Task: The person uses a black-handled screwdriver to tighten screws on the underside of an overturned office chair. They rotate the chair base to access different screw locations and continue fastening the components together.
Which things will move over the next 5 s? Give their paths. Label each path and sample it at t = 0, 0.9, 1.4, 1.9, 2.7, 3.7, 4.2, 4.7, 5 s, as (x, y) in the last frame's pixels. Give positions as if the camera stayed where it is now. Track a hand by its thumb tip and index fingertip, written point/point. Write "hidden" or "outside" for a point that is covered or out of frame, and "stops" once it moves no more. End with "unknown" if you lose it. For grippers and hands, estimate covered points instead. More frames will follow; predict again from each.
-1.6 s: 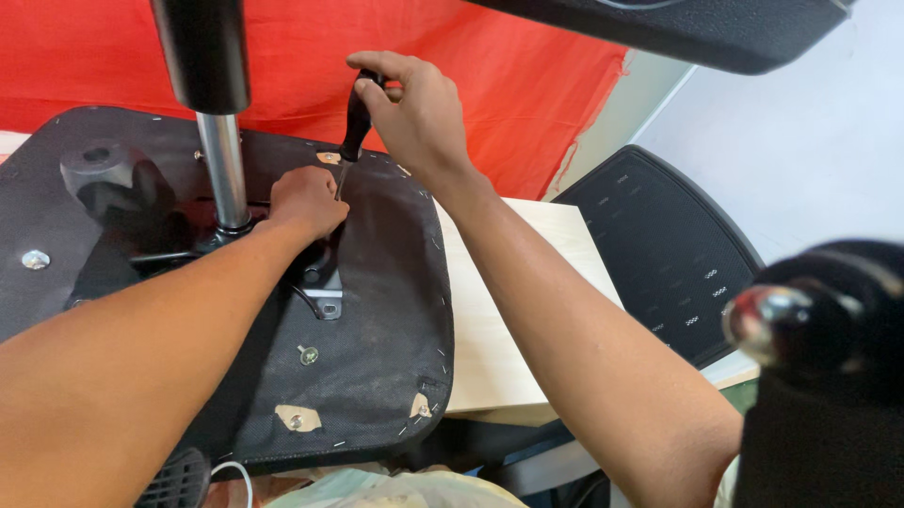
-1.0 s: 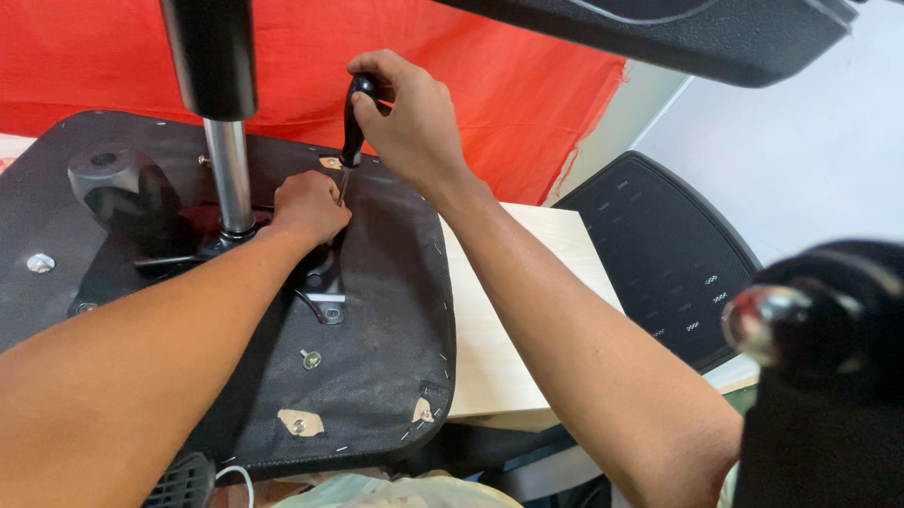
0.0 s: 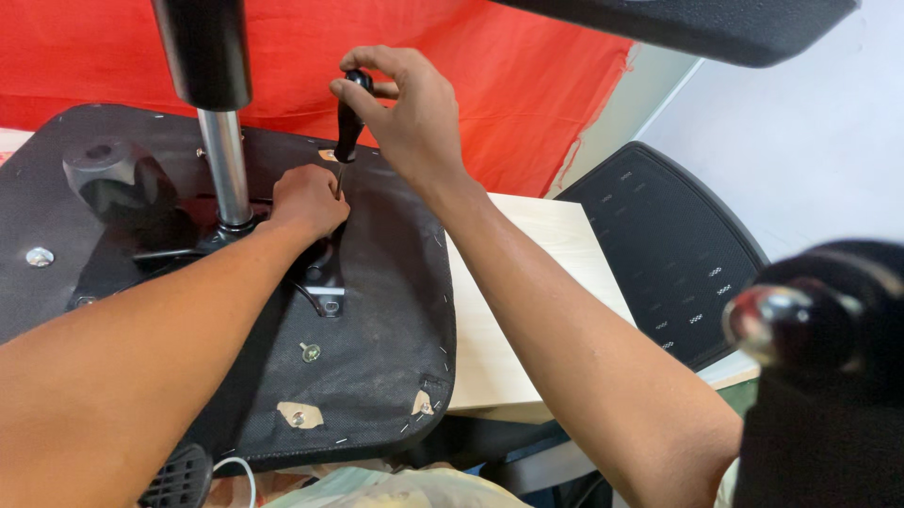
black-handled screwdriver: (347, 133) (347, 133) (334, 138) (319, 137) (329, 137) (338, 134) (329, 134) (339, 133) (352, 128)
left hand: (341, 200)/(331, 207) (343, 200)/(336, 207) (343, 194)/(335, 203) (333, 202)/(329, 183) (340, 178)/(338, 179) (341, 174)/(339, 170) (346, 167)/(330, 152) (349, 162)/(336, 141) (356, 152)/(350, 142)
right hand: (343, 87)/(347, 61) (348, 85)/(337, 56) (329, 98)/(331, 62) (320, 98)/(295, 61) (295, 94)/(305, 56) (324, 93)/(327, 68) (321, 101)/(320, 59) (333, 96)/(331, 58) (343, 90)/(357, 59)

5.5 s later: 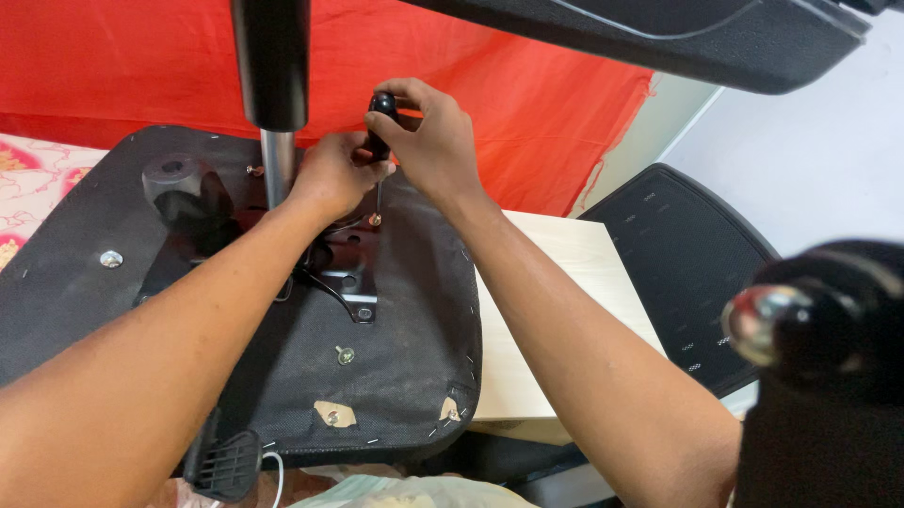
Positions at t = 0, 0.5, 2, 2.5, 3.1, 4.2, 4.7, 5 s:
black-handled screwdriver: (380, 145) (380, 149) (391, 152) (400, 153) (390, 156) (383, 156) stops
left hand: (387, 171)/(377, 159) (381, 171)/(380, 153) (394, 179)/(382, 171) (404, 183)/(401, 168) (402, 184)/(395, 175) (391, 186)/(370, 173) (389, 187)/(371, 179) (387, 184)/(376, 176)
right hand: (371, 117)/(377, 90) (372, 118)/(383, 82) (396, 119)/(392, 86) (408, 119)/(405, 87) (387, 122)/(385, 88) (384, 131)/(379, 98) (378, 129)/(384, 90) (383, 125)/(372, 87)

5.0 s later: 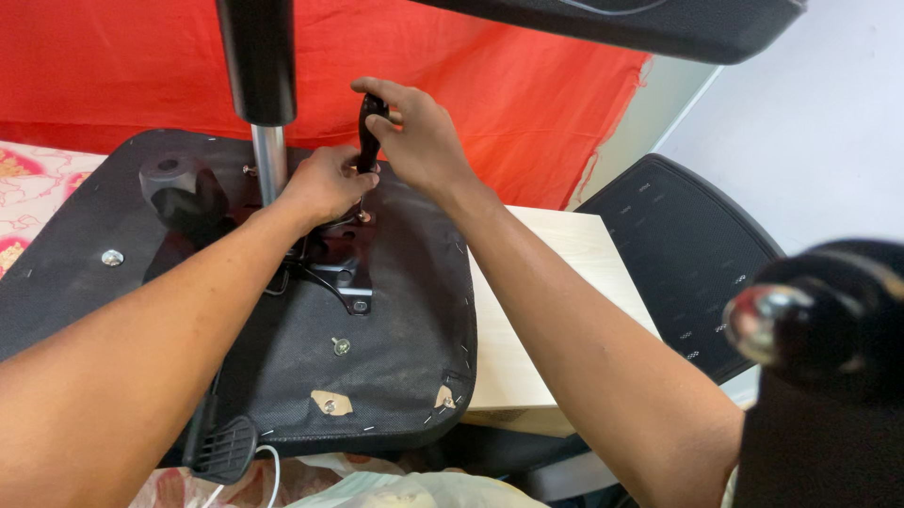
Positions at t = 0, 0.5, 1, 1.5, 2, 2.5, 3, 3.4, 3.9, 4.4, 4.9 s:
black-handled screwdriver: (369, 148) (383, 162) (403, 163) (406, 169) (414, 174) (418, 178) (420, 181) (422, 183) (422, 182) (417, 190) (408, 227)
metal screw with washer: (364, 216) (370, 216) (364, 214) (365, 215) (357, 202) (374, 220) (365, 215) (368, 223) (365, 224) (357, 255) (347, 290)
left hand: (379, 179)/(369, 172) (370, 218)/(363, 181) (363, 217)/(367, 213) (363, 215)/(363, 216) (360, 211)/(354, 215) (368, 220)/(364, 216) (366, 218)/(361, 217) (366, 211)/(364, 216) (365, 228)/(368, 207) (363, 273)/(363, 248) (362, 291)/(369, 286)
right hand: (371, 120)/(359, 83) (373, 140)/(380, 109) (399, 137)/(410, 116) (400, 140)/(406, 121) (413, 148)/(416, 139) (418, 151)/(423, 143) (425, 159)/(430, 151) (427, 159)/(431, 149) (428, 157)/(434, 149) (412, 168)/(421, 157) (409, 224)/(423, 202)

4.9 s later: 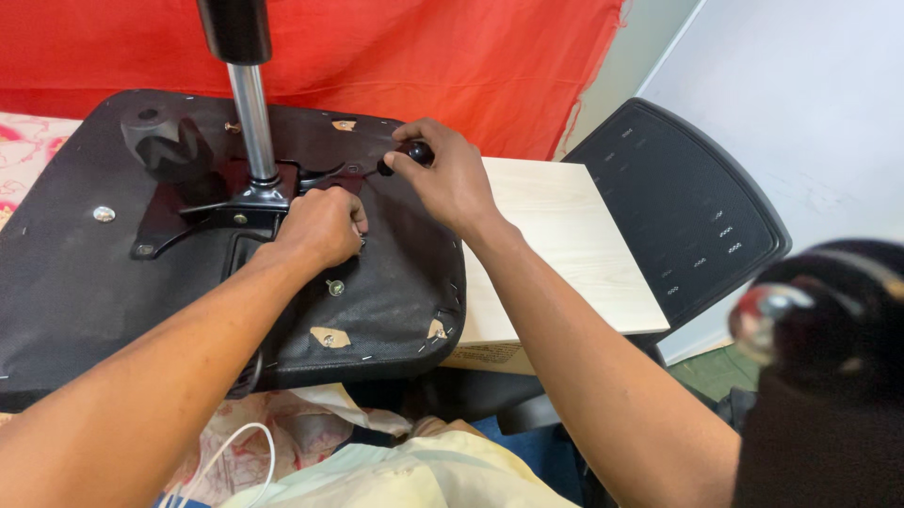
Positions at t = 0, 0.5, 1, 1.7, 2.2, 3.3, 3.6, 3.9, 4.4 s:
black-handled screwdriver: (390, 164) (399, 176) (389, 156) (364, 130) (353, 122) (364, 134) (358, 139) (369, 159) (362, 190)
black office chair seat with gas lift and base: (267, 198) (267, 198) (267, 198) (263, 197) (272, 193) (251, 197) (255, 196) (239, 199) (234, 192)
metal screw with washer: (342, 233) (332, 280) (318, 274) (320, 258) stops
left hand: (352, 235)/(358, 231) (319, 267)/(327, 267) (301, 272)/(311, 258) (245, 226)/(245, 229) (231, 222)/(246, 229) (318, 283)/(332, 275) (308, 272)/(326, 266) (312, 274)/(318, 254) (358, 253)/(360, 210)
right hand: (391, 159)/(404, 140) (391, 186)/(404, 158) (377, 166)/(386, 142) (333, 100)/(358, 117) (327, 115)/(343, 105) (351, 98)/(371, 108) (346, 115)/(367, 115) (368, 123)/(380, 132) (351, 153)/(368, 171)

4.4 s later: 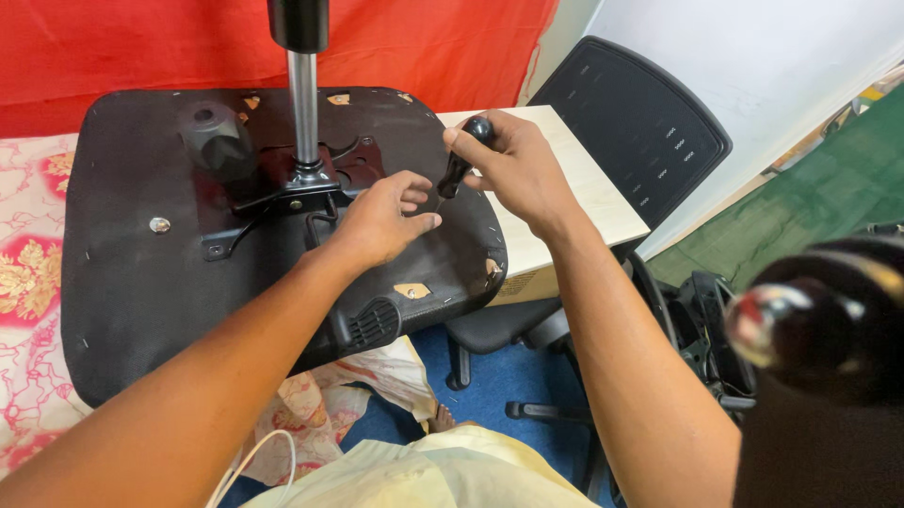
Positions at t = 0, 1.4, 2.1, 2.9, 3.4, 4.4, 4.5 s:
black-handled screwdriver: (458, 165) (529, 195) (536, 196) stops
black office chair seat with gas lift and base: (308, 188) (346, 183) stops
left hand: (436, 223)/(425, 186) (526, 227)/(521, 219) (533, 220)/(533, 209) (534, 228)/(531, 211) (536, 215)/(531, 210) (528, 193)/(535, 157) (520, 190)/(521, 157)
right hand: (451, 134)/(457, 148) (539, 166)/(529, 178) (547, 175)/(527, 169) (549, 169)/(520, 163) (540, 170)/(523, 148) (532, 172)/(519, 161) (538, 181)/(518, 165)

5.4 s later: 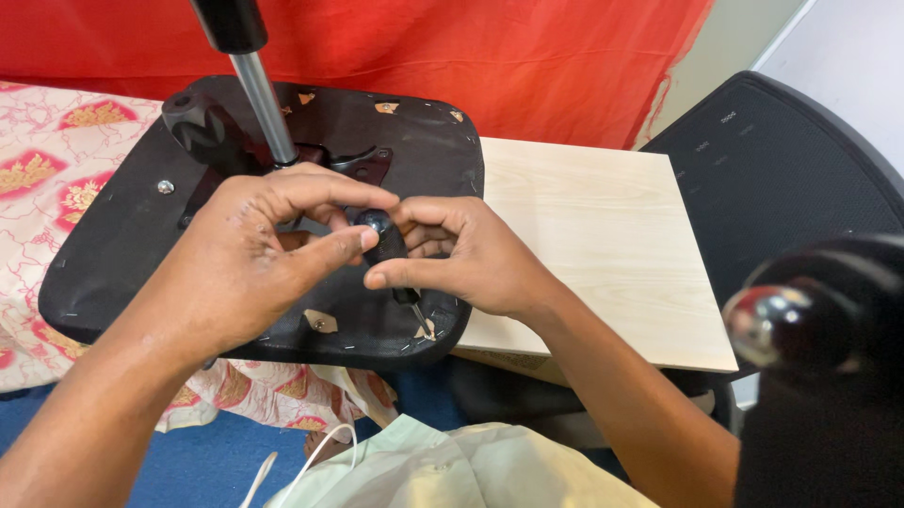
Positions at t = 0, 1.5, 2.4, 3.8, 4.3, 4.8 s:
black-handled screwdriver: (393, 261) (401, 260) (408, 257) (408, 261) (414, 260) (417, 264)
left hand: (376, 243)/(396, 206) (395, 231)/(396, 209) (388, 242)/(390, 223) (419, 251)/(415, 201) (431, 250)/(423, 206) (418, 242)/(417, 196)
right hand: (380, 280)/(368, 247) (407, 253)/(382, 233) (396, 276)/(390, 240) (399, 278)/(387, 237) (420, 270)/(402, 229) (415, 282)/(409, 231)

